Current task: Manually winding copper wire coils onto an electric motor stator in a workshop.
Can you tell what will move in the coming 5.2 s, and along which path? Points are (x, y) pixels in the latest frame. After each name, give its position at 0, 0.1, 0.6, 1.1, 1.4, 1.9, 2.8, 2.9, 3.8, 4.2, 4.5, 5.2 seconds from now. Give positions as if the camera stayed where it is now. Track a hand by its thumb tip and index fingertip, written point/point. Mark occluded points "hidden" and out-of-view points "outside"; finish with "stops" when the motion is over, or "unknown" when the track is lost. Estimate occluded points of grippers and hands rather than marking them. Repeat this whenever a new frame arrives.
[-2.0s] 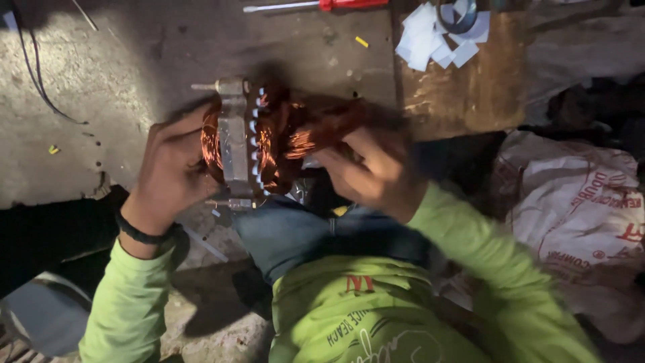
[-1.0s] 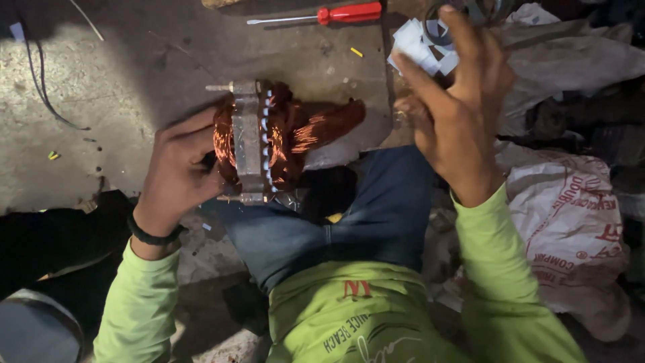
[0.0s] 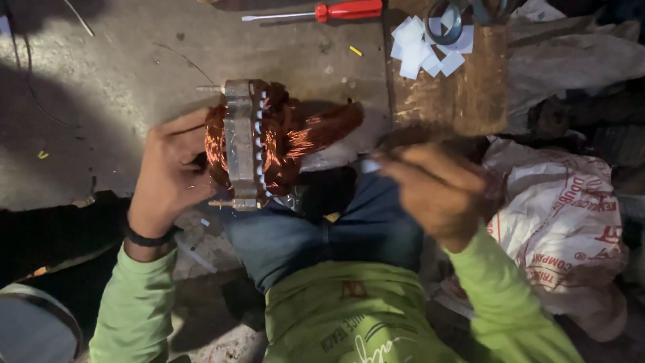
motor stator with copper windings: (248, 144) (246, 149) (249, 149) (256, 150) (254, 148) (261, 149) (257, 137) (255, 131) (256, 144) (264, 139) (265, 145) (268, 146)
small white insulation paper piece: (370, 165) (320, 166) hidden hidden hidden hidden hidden hidden hidden hidden hidden hidden
left hand: (229, 163)/(237, 138) (233, 165)/(237, 135) (220, 166)/(235, 137) (221, 164)/(238, 135) (221, 156)/(236, 135) (225, 155)/(237, 137) (230, 156)/(246, 140) (222, 157)/(237, 128) (215, 153)/(214, 114) (223, 146)/(246, 118) (221, 152)/(257, 120) (226, 156)/(267, 119)
right hand: (397, 161)/(380, 153) (357, 167)/(332, 151) (302, 163)/(292, 145) (305, 160)/(295, 148) (311, 164)/(306, 152) (307, 166)/(305, 157) (265, 166)/(258, 147) (294, 165)/(286, 154) (310, 157)/(316, 129) (313, 172)/(312, 163) (305, 177)/(304, 166) (308, 173)/(309, 172)

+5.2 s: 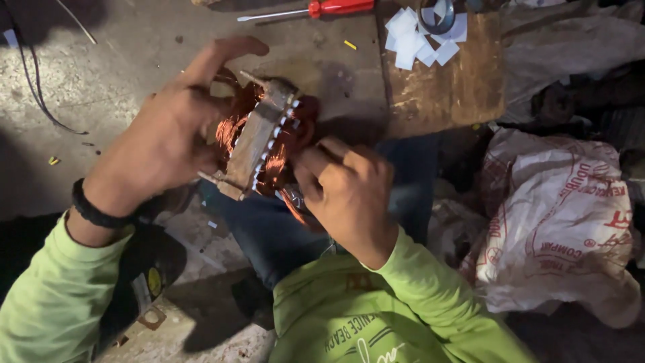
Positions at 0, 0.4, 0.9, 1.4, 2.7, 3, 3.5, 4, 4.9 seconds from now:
motor stator with copper windings: (260, 138) (267, 141) (251, 112) (256, 123) (263, 120) (264, 122) (261, 125) (259, 124) (249, 118)
left hand: (219, 150)/(257, 111) (234, 163)/(240, 142) (229, 145)/(224, 112) (224, 146)/(235, 117) (215, 135)/(216, 101) (217, 138)/(215, 104) (213, 140)/(210, 117) (223, 148)/(210, 116) (228, 138)/(248, 121)
right hand: (302, 165)/(303, 163) (302, 163)/(292, 158) (294, 138)/(292, 123) (298, 146)/(299, 141) (290, 164)/(292, 149) (295, 169)/(287, 147) (316, 134)/(317, 123) (300, 143)/(303, 129) (288, 152)/(295, 156)

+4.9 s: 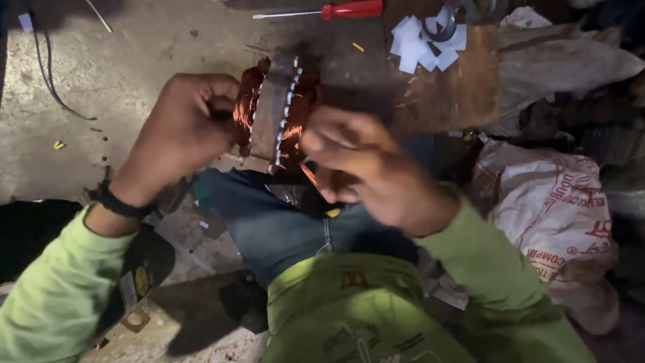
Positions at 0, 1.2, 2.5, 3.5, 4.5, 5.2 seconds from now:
motor stator with copper windings: (273, 113) (268, 125) (272, 125) (262, 124) (256, 127) (258, 132)
left hand: (247, 133)/(268, 118) (265, 131)/(259, 105) (261, 135)/(262, 114) (263, 128)/(255, 112) (257, 113)/(222, 95) (251, 159)/(258, 141)
right hand: (313, 144)/(315, 150) (340, 53)/(356, 104) (344, 147)/(338, 96) (366, 109)/(361, 79) (310, 150)/(309, 148) (316, 156)/(302, 153)

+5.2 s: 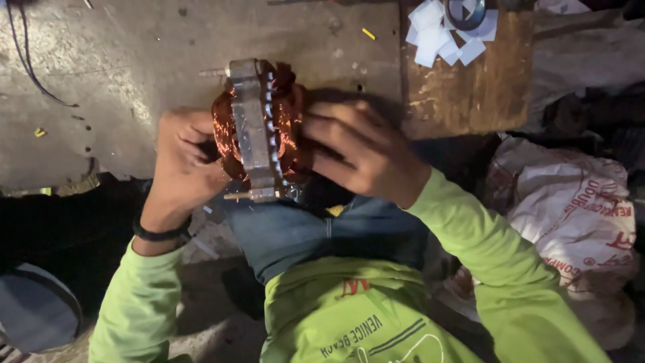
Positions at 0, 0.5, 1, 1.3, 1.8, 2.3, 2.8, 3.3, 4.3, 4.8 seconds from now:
left hand: (248, 160)/(256, 141) (222, 144)/(205, 149) (225, 143)/(210, 137) (225, 141)/(221, 110) (255, 133)/(249, 114) (220, 148)/(232, 137) (222, 153)/(224, 141) (218, 128)/(234, 118) (240, 137)/(243, 112) (254, 142)/(255, 120)
right hand: (320, 157)/(305, 153) (325, 109)/(301, 114) (308, 139)/(309, 119) (309, 152)/(317, 127) (307, 136)/(293, 115) (328, 134)/(322, 127) (312, 131)/(310, 123) (318, 137)/(319, 124) (313, 136)/(312, 130) (308, 147)/(310, 138)

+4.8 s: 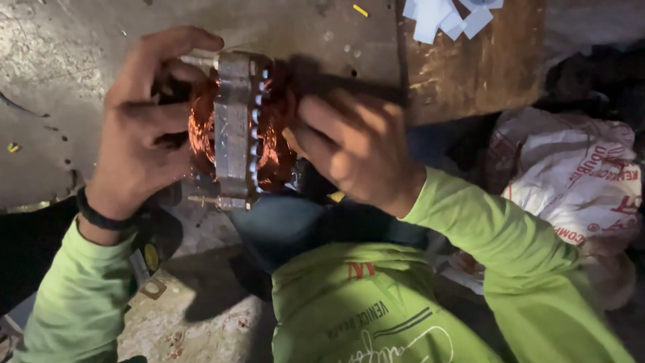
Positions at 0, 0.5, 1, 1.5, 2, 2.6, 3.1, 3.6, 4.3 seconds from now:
motor stator with copper windings: (239, 130) (241, 125) (242, 129) (239, 115) (228, 126) (226, 126) (242, 123) (248, 116) (249, 113)
left hand: (235, 134)/(233, 110) (231, 134)/(228, 113) (233, 145)/(232, 110) (190, 112)/(207, 64) (231, 126)/(233, 105) (232, 134)/(235, 100) (210, 143)/(223, 89) (291, 177)/(229, 69) (277, 168)/(251, 109)
right hand: (294, 136)/(296, 126) (289, 133)/(295, 124) (303, 133)/(299, 125) (310, 132)/(296, 123) (284, 116)/(247, 22) (276, 120)/(267, 42) (304, 119)/(287, 28) (407, 81)/(430, 33) (458, 103)/(451, 89)

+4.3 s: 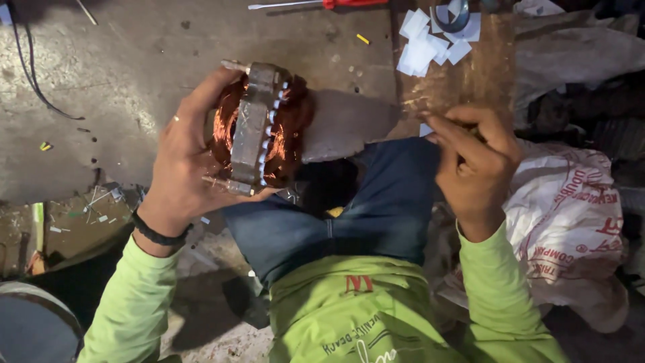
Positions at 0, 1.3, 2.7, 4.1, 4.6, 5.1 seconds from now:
motor stator with copper windings: (258, 129) (252, 130) (255, 134) (259, 131) (285, 97) (280, 89)
left hand: (280, 178)/(261, 126) (281, 178)/(232, 84) (285, 212)/(215, 138) (256, 165)/(197, 121) (339, 83)/(270, 15) (329, 72)/(283, 16)
right hand: (438, 124)/(431, 112) (301, 147)/(295, 136) (301, 151)/(295, 136) (312, 163)/(297, 152) (306, 206)/(305, 150) (286, 238)/(288, 151)

